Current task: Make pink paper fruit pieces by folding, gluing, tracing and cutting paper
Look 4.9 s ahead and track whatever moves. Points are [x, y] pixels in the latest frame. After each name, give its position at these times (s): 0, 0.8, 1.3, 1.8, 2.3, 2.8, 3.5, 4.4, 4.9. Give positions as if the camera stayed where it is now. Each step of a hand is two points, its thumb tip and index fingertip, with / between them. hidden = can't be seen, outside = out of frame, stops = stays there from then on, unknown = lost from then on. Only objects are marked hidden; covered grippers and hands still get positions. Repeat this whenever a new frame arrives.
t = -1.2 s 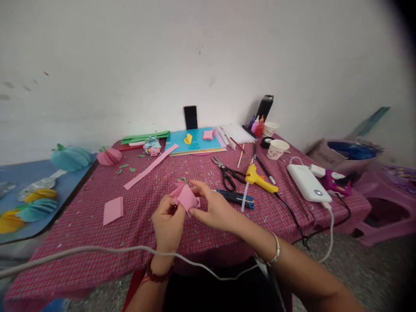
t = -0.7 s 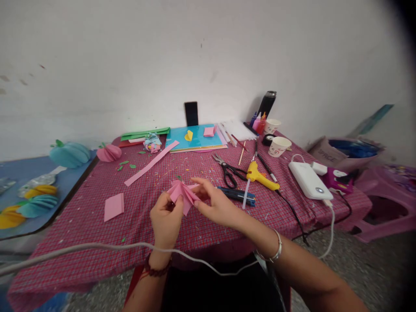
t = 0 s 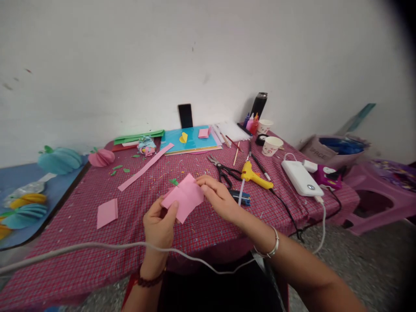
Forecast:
layered pink paper fruit with green leaf: [184, 198] [185, 195] [184, 193] [179, 196] [181, 183] [183, 168] [186, 169] [181, 165] [188, 169]
left hand: [177, 201]/[174, 195] [183, 199]/[178, 193] [180, 202]/[180, 206] [181, 199]/[177, 195] [183, 184]/[182, 177] [186, 175]/[181, 172] [188, 169]/[183, 166] [176, 165]/[182, 170] [187, 179]/[187, 182]
right hand: [202, 186]/[195, 191] [196, 187]/[200, 194] [192, 192]/[194, 193] [192, 200]/[192, 205] [194, 188]/[193, 187] [193, 178]/[187, 176] [197, 177]/[189, 172] [195, 179]/[186, 168] [195, 176]/[195, 177]

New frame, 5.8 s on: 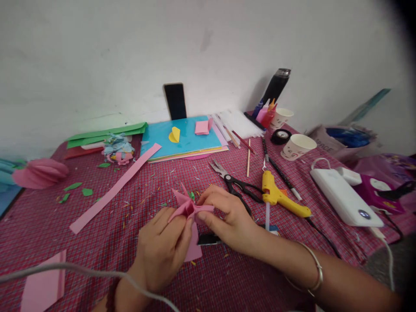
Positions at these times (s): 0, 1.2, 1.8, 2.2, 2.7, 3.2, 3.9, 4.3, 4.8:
layered pink paper fruit with green leaf: [190, 209] [192, 208] [197, 210] [197, 209] [188, 207] [192, 225] [196, 219] [192, 218] [188, 214]
left hand: [187, 223]/[191, 229] [188, 216]/[186, 236] [184, 205]/[182, 221] [185, 202]/[186, 206] [183, 203]/[182, 206] [190, 214]/[183, 219] [182, 198]/[192, 211] [182, 202]/[185, 221] [169, 199]/[174, 220]
right hand: [200, 213]/[202, 220] [200, 208]/[201, 209] [201, 200]/[202, 198] [203, 198]/[204, 196] [222, 208]/[202, 179] [206, 219]/[190, 195] [203, 209]/[199, 193] [201, 212]/[198, 197] [209, 201]/[203, 211]

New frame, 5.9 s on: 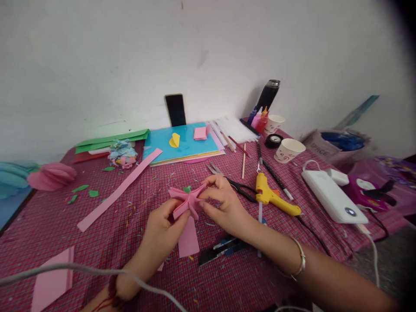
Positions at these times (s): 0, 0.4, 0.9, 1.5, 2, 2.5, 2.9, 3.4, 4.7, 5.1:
layered pink paper fruit with green leaf: [188, 202] [186, 201] [182, 203] [184, 206] [185, 207] [184, 206] [184, 205] [186, 205] [190, 211] [190, 209]
left hand: [189, 210]/[191, 207] [184, 212]/[189, 205] [179, 210]/[181, 217] [182, 218]/[182, 224] [184, 218]/[188, 223] [183, 218]/[187, 225] [176, 220]/[182, 217] [182, 226]/[192, 214] [180, 211]/[173, 193] [179, 207]/[165, 194]
right hand: [201, 200]/[199, 204] [204, 198]/[202, 198] [204, 200]/[201, 202] [203, 203]/[200, 207] [202, 208]/[198, 210] [202, 208]/[198, 212] [204, 203]/[206, 199] [197, 206]/[198, 192] [194, 207]/[199, 212] [196, 202]/[196, 211]

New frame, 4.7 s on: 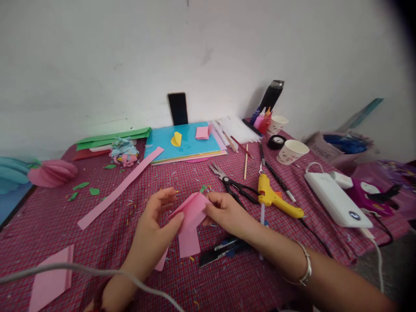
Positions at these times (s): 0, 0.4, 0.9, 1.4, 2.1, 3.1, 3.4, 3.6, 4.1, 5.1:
layered pink paper fruit with green leaf: [192, 211] [192, 209] [191, 206] [185, 207] [200, 220] [196, 224] [193, 220] [194, 219] [188, 208] [184, 210]
left hand: [182, 211]/[175, 192] [181, 207]/[166, 193] [184, 212]/[180, 227] [184, 207]/[184, 206] [189, 221]/[184, 213] [177, 225]/[186, 224] [175, 221]/[181, 219] [178, 221]/[183, 214] [181, 206]/[181, 207] [179, 208]/[182, 205]
right hand: [196, 207]/[201, 213] [198, 202]/[198, 211] [207, 192]/[202, 209] [200, 210]/[214, 221] [201, 205]/[204, 213] [200, 213]/[199, 199] [203, 210]/[200, 193] [201, 204]/[201, 196] [200, 206]/[204, 209] [205, 200]/[205, 202]

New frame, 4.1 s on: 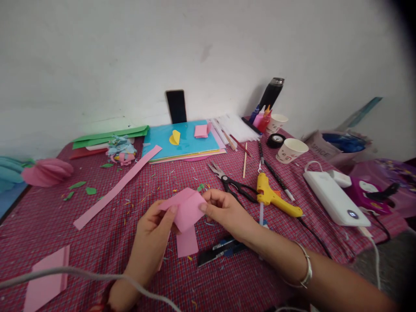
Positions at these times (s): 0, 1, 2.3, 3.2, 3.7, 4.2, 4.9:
layered pink paper fruit with green leaf: [185, 208] [181, 210] [200, 196] [193, 210] [192, 205] stops
left hand: [178, 205]/[179, 206] [177, 207]/[180, 205] [164, 205]/[163, 201] [171, 203]/[172, 215] [167, 202]/[173, 206] [182, 211]/[178, 205] [180, 213]/[180, 204]
right hand: [198, 206]/[202, 208] [203, 200]/[203, 202] [214, 185]/[215, 190] [205, 197]/[211, 202] [206, 195]/[211, 201] stops

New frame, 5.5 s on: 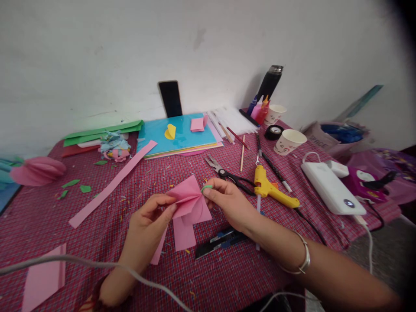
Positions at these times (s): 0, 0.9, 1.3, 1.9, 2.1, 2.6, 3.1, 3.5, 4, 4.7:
layered pink paper fruit with green leaf: [190, 201] [188, 211] [193, 219] [191, 220] [194, 213] [198, 209] [189, 206] [183, 207] [182, 209] [184, 205]
left hand: [176, 205]/[176, 201] [173, 204]/[172, 207] [179, 208]/[175, 192] [174, 213]/[182, 214] [170, 208]/[176, 214] [185, 210]/[183, 191] [179, 212]/[174, 187] [174, 211]/[176, 203] [174, 212]/[176, 203] [179, 210]/[181, 201]
right hand: [201, 190]/[207, 197] [203, 199]/[201, 186] [194, 211]/[191, 208] [195, 209]/[197, 212] [196, 202]/[198, 204] [200, 199]/[202, 202] [198, 209]/[196, 211] [197, 215]/[190, 210] [194, 236]/[187, 215] [201, 197]/[202, 204]

